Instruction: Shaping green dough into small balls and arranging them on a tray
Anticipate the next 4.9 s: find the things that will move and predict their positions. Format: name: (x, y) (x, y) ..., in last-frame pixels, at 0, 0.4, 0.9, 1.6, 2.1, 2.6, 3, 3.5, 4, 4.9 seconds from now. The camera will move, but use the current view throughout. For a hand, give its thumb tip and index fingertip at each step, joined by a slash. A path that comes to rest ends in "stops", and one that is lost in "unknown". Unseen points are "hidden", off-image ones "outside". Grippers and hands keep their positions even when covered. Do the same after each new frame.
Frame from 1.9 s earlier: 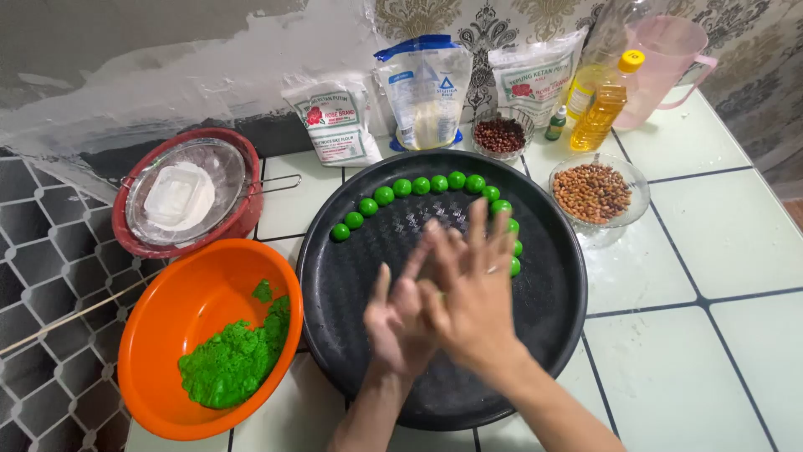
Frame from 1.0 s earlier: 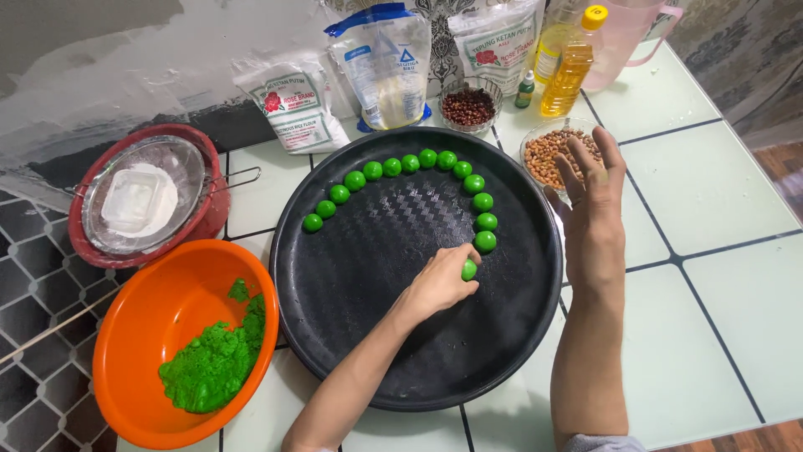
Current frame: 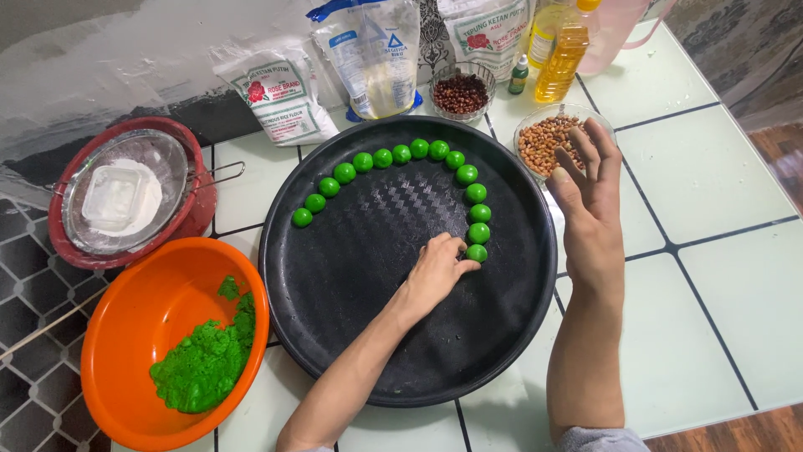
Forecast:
piece of green dough: (228, 288) (228, 288) (228, 288) (228, 288) (229, 288) (237, 298) (230, 292) (190, 283) (211, 279) (252, 272)
left hand: (477, 267)/(465, 249) (483, 269)/(464, 250) (496, 299)/(458, 249) (394, 290)/(397, 287) (223, 303)/(221, 272) (248, 310)/(227, 287) (220, 302)/(220, 272) (184, 273)/(202, 260) (214, 280)/(224, 272) (229, 258)/(249, 255)
right hand: (559, 167)/(593, 121) (548, 168)/(581, 119) (539, 174)/(567, 126) (426, 249)/(430, 243) (283, 311)/(243, 311) (275, 325)/(230, 314) (275, 324)/(232, 311) (263, 305)/(226, 287) (370, 254)/(351, 218) (375, 271)/(354, 231)

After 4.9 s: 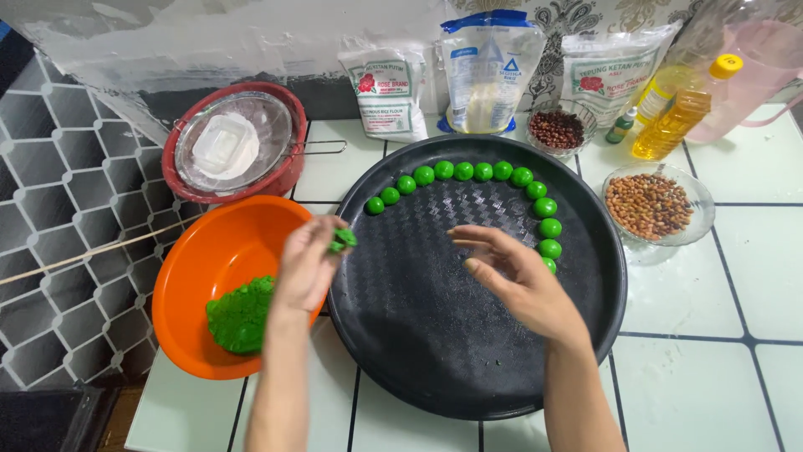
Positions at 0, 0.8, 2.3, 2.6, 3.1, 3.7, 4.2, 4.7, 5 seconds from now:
piece of green dough: (341, 239) (414, 231) (488, 247) (512, 227) (498, 222) (510, 242) (491, 240) (434, 238) (417, 224)
left hand: (329, 220)/(343, 222) (406, 213)/(418, 211) (392, 253)/(446, 187) (454, 229)/(462, 196) (455, 226)/(455, 195) (470, 240)/(450, 192) (495, 260)/(501, 209) (433, 223)/(446, 225) (414, 220)/(437, 206)
right hand: (467, 264)/(454, 224) (440, 279)/(429, 261) (471, 248)/(459, 228) (483, 238)/(504, 195) (519, 221)/(486, 201) (514, 218)/(507, 214) (510, 233)/(497, 183) (516, 219)/(514, 217) (500, 234)/(500, 211)

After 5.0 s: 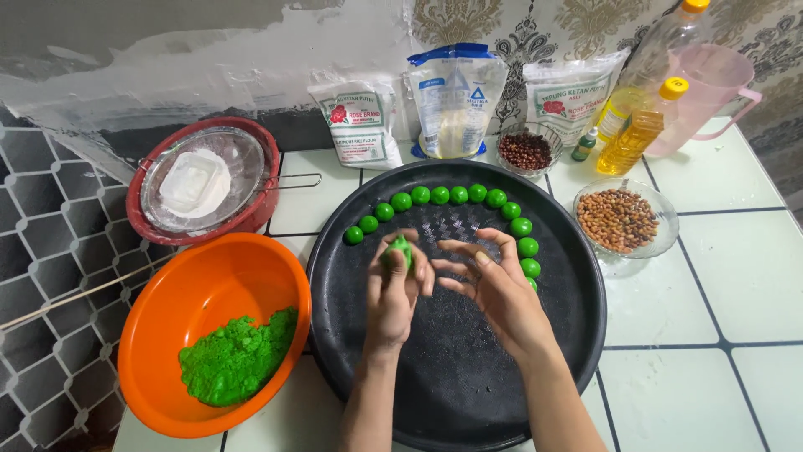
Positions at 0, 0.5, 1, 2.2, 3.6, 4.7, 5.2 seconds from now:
piece of green dough: (399, 252) (410, 258) (405, 266) (492, 263) (420, 260) (390, 250) (399, 263)
left hand: (396, 249)/(417, 233) (416, 253)/(427, 223) (352, 273)/(413, 261) (462, 281)/(460, 252) (439, 263)/(434, 238) (358, 243)/(404, 240) (371, 241)/(404, 268)
right hand: (482, 259)/(480, 235) (473, 262)/(476, 236) (450, 276)/(428, 253) (494, 251)/(482, 262) (479, 255)/(461, 222) (468, 261)/(452, 238) (464, 261)/(451, 237)

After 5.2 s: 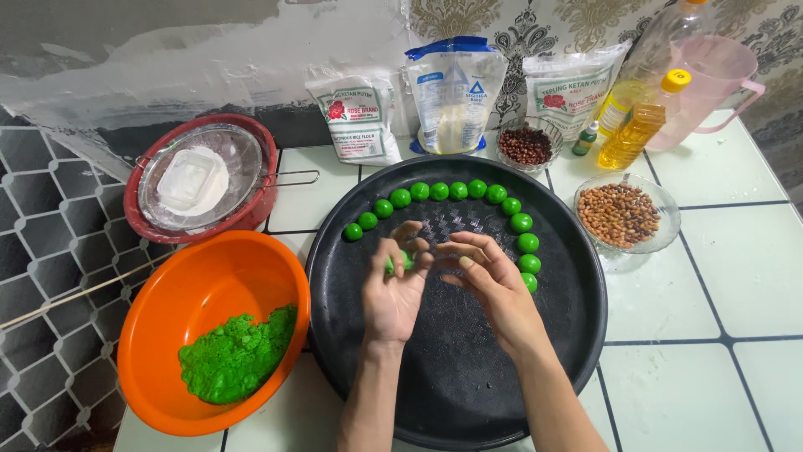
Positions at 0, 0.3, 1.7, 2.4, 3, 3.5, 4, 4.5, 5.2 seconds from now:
piece of green dough: (398, 262) (396, 258) (458, 235) (505, 246) (489, 258) (460, 267) (405, 276) (393, 258) (415, 262)
left hand: (370, 240)/(403, 267) (399, 244)/(417, 233) (398, 328)/(444, 225) (423, 265)/(456, 225) (440, 260)/(463, 226) (482, 286)/(465, 228) (382, 253)/(405, 251) (375, 250)/(411, 262) (394, 253)/(412, 268)
right hand: (464, 260)/(450, 235) (464, 261)/(450, 236) (457, 267)/(458, 226) (483, 268)/(517, 207) (519, 254)/(471, 258) (509, 272)/(497, 222) (509, 248)/(493, 224) (488, 254)/(476, 235) (477, 258)/(468, 240)

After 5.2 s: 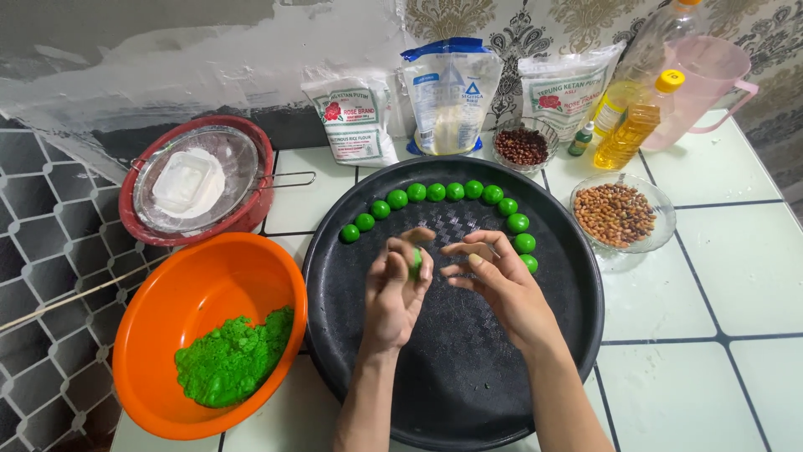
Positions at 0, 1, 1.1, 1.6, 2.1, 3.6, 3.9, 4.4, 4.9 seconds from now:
piece of green dough: (413, 262) (413, 263) (435, 263) (489, 267) (457, 230) (418, 268) (398, 243) (407, 252) (441, 251)
left hand: (391, 253)/(410, 268) (417, 258)/(418, 220) (420, 283)/(446, 219) (344, 268)/(426, 215) (380, 289)/(439, 215) (418, 258)/(433, 254) (396, 247)/(410, 223) (398, 247)/(419, 228) (377, 239)/(395, 282)
right hand: (475, 258)/(466, 239) (457, 272)/(435, 241) (456, 272)/(440, 240) (488, 256)/(473, 248) (437, 301)/(464, 234) (499, 258)/(459, 227) (482, 259)/(452, 235) (484, 257)/(463, 233) (467, 263)/(453, 237)

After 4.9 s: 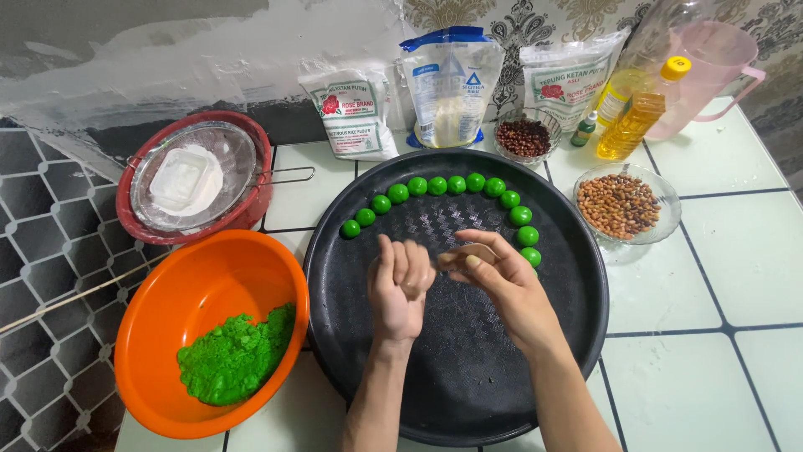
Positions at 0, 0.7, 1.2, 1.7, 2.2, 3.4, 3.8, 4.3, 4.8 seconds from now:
piece of green dough: (443, 248) (496, 245) (438, 246) (475, 267) (467, 267) (461, 244) (435, 243) (459, 265) (441, 233)
left hand: (377, 236)/(397, 280) (361, 314)/(408, 205) (380, 305)/(442, 226) (450, 297)/(441, 230) (457, 267)/(478, 242) (441, 251)/(452, 222) (436, 244)/(437, 222) (464, 261)/(466, 246) (457, 254)/(435, 214)
right hand: (470, 260)/(456, 233) (491, 253)/(496, 228) (443, 281)/(438, 241) (467, 264)/(462, 243) (471, 261)/(484, 213) (491, 241)/(482, 226) (487, 255)/(493, 210) (454, 280)/(466, 227) (556, 263)/(470, 210)

